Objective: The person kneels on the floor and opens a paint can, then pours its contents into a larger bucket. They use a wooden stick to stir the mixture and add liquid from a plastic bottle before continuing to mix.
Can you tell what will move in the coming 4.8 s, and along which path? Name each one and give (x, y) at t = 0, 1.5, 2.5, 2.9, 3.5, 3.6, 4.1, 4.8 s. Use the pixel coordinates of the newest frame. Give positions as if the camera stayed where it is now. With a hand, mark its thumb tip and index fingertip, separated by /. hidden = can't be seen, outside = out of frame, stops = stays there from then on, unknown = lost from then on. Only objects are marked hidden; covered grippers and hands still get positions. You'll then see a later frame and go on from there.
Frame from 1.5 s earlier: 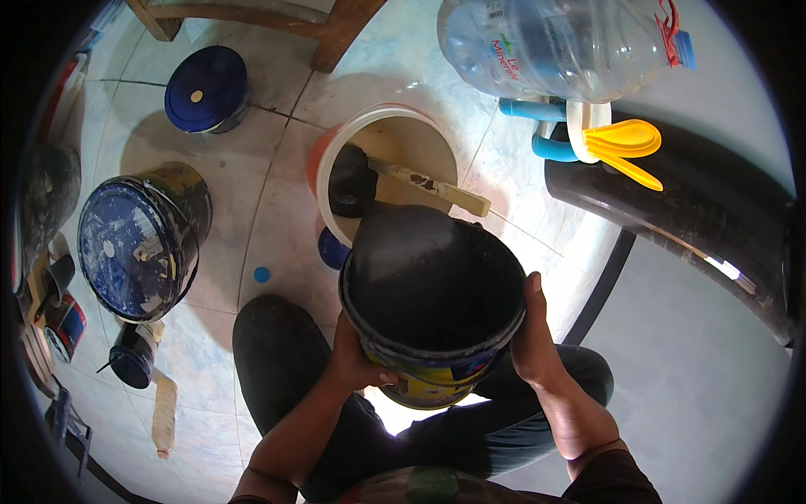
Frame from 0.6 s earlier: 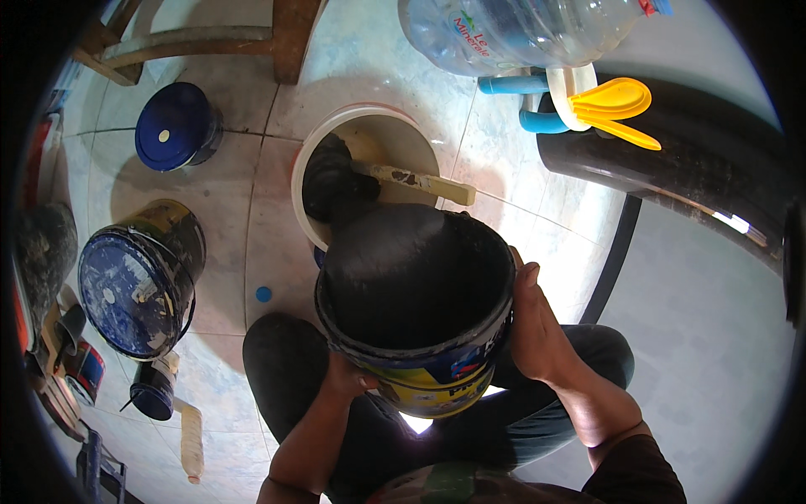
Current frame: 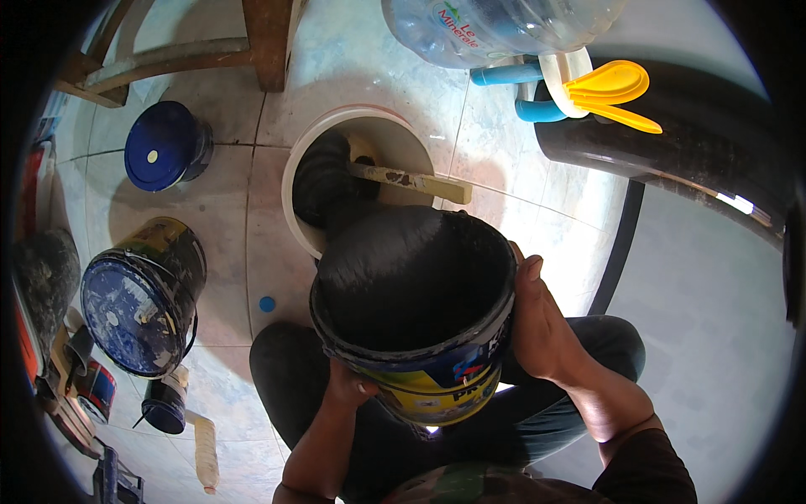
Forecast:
yellow and blue can of dark paint: (414, 310) (421, 310) (422, 307) (420, 307) (427, 302) (429, 303) (439, 301) (444, 299)
wooden stirring stick: (411, 181) (411, 181) (411, 181) (411, 181) (411, 181) (411, 181) (390, 164) (430, 119)
left hand: (356, 391)/(362, 313) (382, 398)/(359, 306) (378, 386)/(373, 301) (379, 379)/(367, 295) (397, 391)/(360, 294) (399, 392)/(363, 287) (407, 390)/(378, 283) (411, 398)/(379, 276)
right hand: (529, 254)/(480, 256) (536, 261)/(479, 246) (530, 237)/(477, 234) (535, 222)/(473, 228) (542, 272)/(486, 254) (549, 252)/(490, 253) (445, 178)/(461, 148) (508, 105)/(518, 95)

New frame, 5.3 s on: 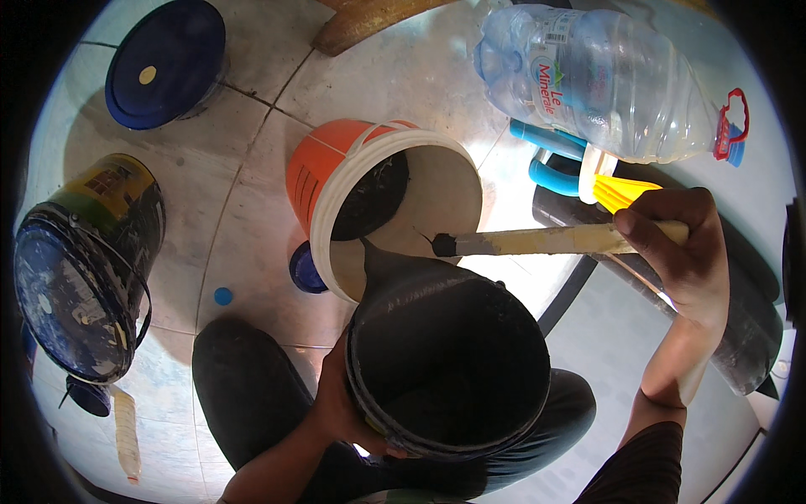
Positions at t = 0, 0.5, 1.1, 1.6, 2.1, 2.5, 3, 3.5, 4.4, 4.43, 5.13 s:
yellow and blue can of dark paint: (447, 365) (447, 366) (446, 363) (447, 364) (446, 363) (446, 361) (441, 358) (433, 355) (441, 354) (442, 352) (465, 340)
wooden stirring stick: (559, 239) (552, 239) (509, 235) (488, 237) (485, 238) (491, 222) (490, 240) (472, 192) (449, 184) stops
left hand: (400, 454)/(370, 320) (399, 455)/(376, 319) (399, 456)/(378, 316) (401, 456)/(378, 318) (402, 453)/(380, 318) (401, 453)/(378, 317) (398, 444)/(372, 317) (391, 428)/(365, 320) (402, 424)/(363, 322) (401, 423)/(363, 324) (461, 420)/(389, 333)
right hand: (620, 234)/(644, 206) (625, 227)/(640, 200) (585, 194)/(594, 185) (567, 194)/(567, 202) (570, 199)/(569, 223) (575, 225)/(567, 247) (540, 278)/(551, 264) (502, 223)/(519, 206) (564, 308)/(500, 302) (562, 312)/(500, 302) (543, 264)/(487, 271)

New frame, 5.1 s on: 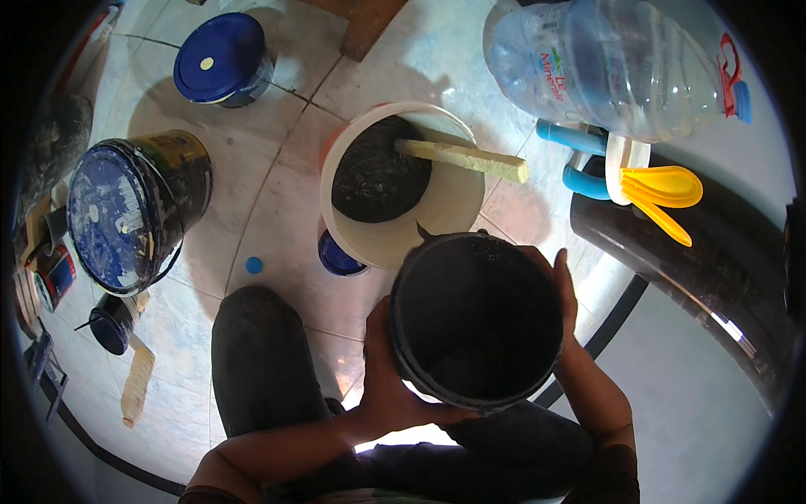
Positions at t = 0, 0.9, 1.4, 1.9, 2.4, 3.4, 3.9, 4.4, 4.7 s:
yellow and blue can of dark paint: (476, 323) (477, 321) (476, 320) (474, 317) (468, 317) (467, 318) (464, 320) stops
right hand: (562, 248)/(504, 254) (569, 235)/(512, 255) (573, 228)/(512, 252) (574, 225)/(517, 256) (575, 218)/(516, 254) (570, 207)/(510, 244) stops

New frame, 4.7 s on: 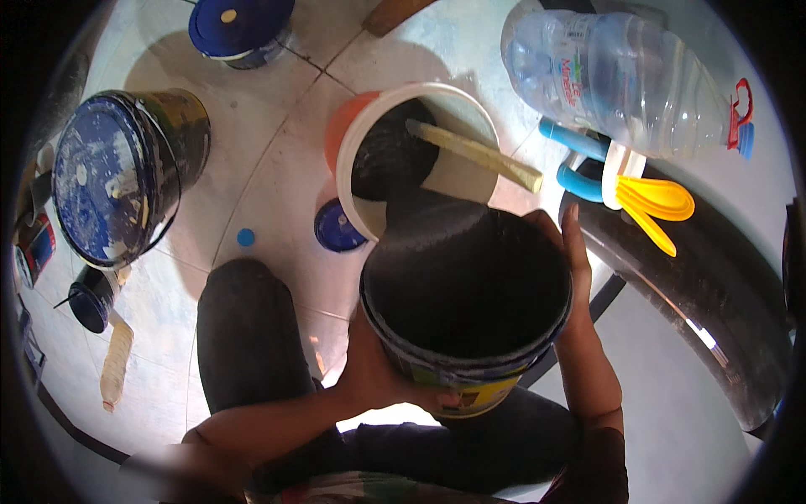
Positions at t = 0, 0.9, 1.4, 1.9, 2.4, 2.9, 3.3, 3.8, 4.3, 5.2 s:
yellow and blue can of dark paint: (465, 305) (460, 300) (465, 307) (476, 321) (479, 308) (481, 310) (481, 309) (484, 308) (486, 308) (490, 310)
wooden stirring stick: (475, 152) (475, 152) (475, 152) (475, 152) (475, 152) (475, 152) (473, 146) (568, 179) (554, 218) (486, 237)
left hand: (451, 403)/(400, 281) (427, 399)/(405, 278) (437, 391)/(400, 264) (441, 402)/(411, 268) (449, 389)/(407, 262) (448, 388)/(406, 255) (448, 387)/(407, 257) (450, 384)/(408, 255) stops
right hand: (579, 203)/(515, 233) (572, 241)/(514, 257) (557, 246)/(505, 257) (583, 273)/(520, 267) (589, 239)/(513, 246) (573, 178)/(541, 196) (509, 174)/(520, 142) (645, 197)/(629, 164) (651, 241)/(634, 212) (621, 254)/(568, 211)

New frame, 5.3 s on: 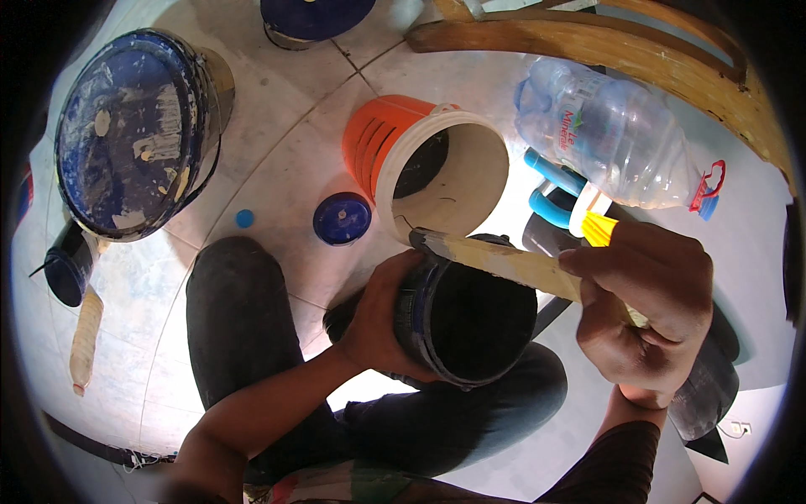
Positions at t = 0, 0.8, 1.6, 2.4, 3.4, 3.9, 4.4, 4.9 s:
yellow and blue can of dark paint: (466, 312) (467, 311) (476, 301) (493, 266) (482, 272) stops
wooden stirring stick: (520, 266) (478, 158) (455, 153) stops
left hand: (439, 372)/(418, 256) (438, 370)/(417, 256) (457, 339)/(490, 270) (469, 293)/(500, 240) (373, 306)/(377, 285) (141, 281)/(51, 265) (154, 218)/(91, 187) (112, 185)/(96, 95)
right hand: (605, 288)/(581, 259) (530, 182)/(535, 157) (539, 295)/(509, 273) (541, 272)/(513, 246) (477, 282)/(466, 267) (478, 288)/(457, 277) (443, 291)/(436, 291) (427, 294)/(430, 289)

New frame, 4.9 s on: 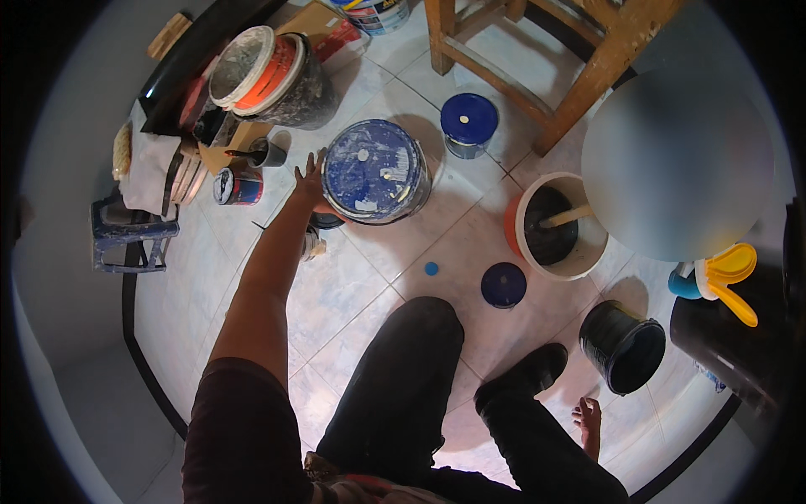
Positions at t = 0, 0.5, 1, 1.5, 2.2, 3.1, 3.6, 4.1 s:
blue paint can lid: (326, 212) (329, 209) (287, 185) (690, 446) (633, 391) (637, 356) (646, 359) (645, 357)
left hand: (337, 224)/(335, 162) (336, 218)/(344, 170) (301, 193)/(304, 126) (583, 425)/(662, 350) (609, 431)/(644, 368) (605, 391)/(652, 335) stops
right hand: (580, 398)/(585, 397) (578, 399)/(587, 396) (585, 397)/(592, 394) (640, 405)/(649, 404) (657, 404)/(657, 385) (643, 361)/(660, 353) (684, 350)/(700, 339) (696, 355)/(719, 350)

